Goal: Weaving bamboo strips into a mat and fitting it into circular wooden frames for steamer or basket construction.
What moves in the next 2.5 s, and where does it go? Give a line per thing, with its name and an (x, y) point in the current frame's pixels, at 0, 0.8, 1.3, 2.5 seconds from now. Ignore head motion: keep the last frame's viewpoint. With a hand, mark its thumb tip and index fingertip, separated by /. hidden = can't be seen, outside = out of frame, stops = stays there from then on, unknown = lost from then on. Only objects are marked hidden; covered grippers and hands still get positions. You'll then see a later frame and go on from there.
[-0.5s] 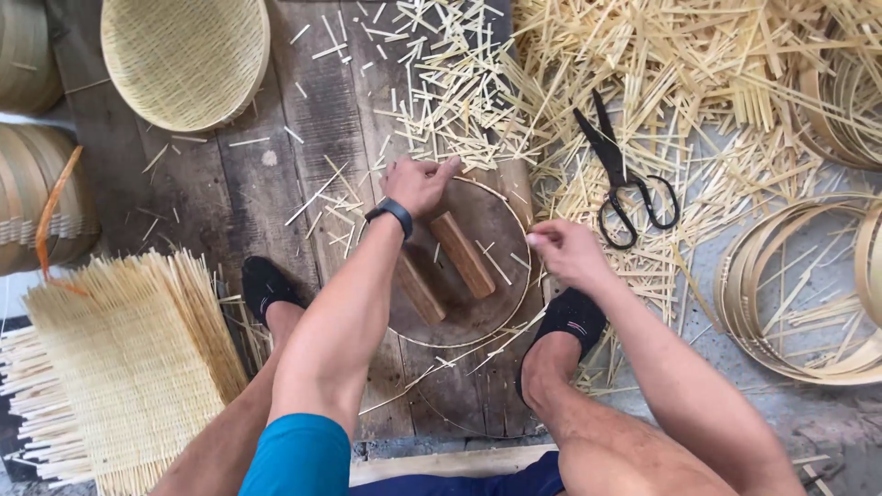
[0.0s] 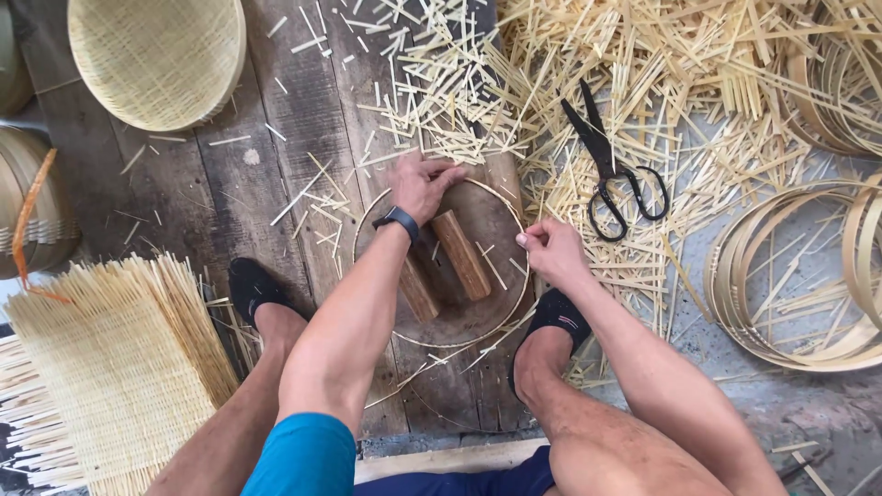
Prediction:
round bamboo-rimmed tray with two-handled wooden press disc: (442, 262) (445, 268) (449, 265) (451, 209)
left hand: (457, 170)/(443, 164) (363, 255)/(353, 258) (383, 303)/(392, 302) (403, 292)/(390, 252)
right hand: (520, 237)/(528, 238) (519, 265)/(535, 259) (526, 272)/(524, 275) (467, 260)/(467, 227)

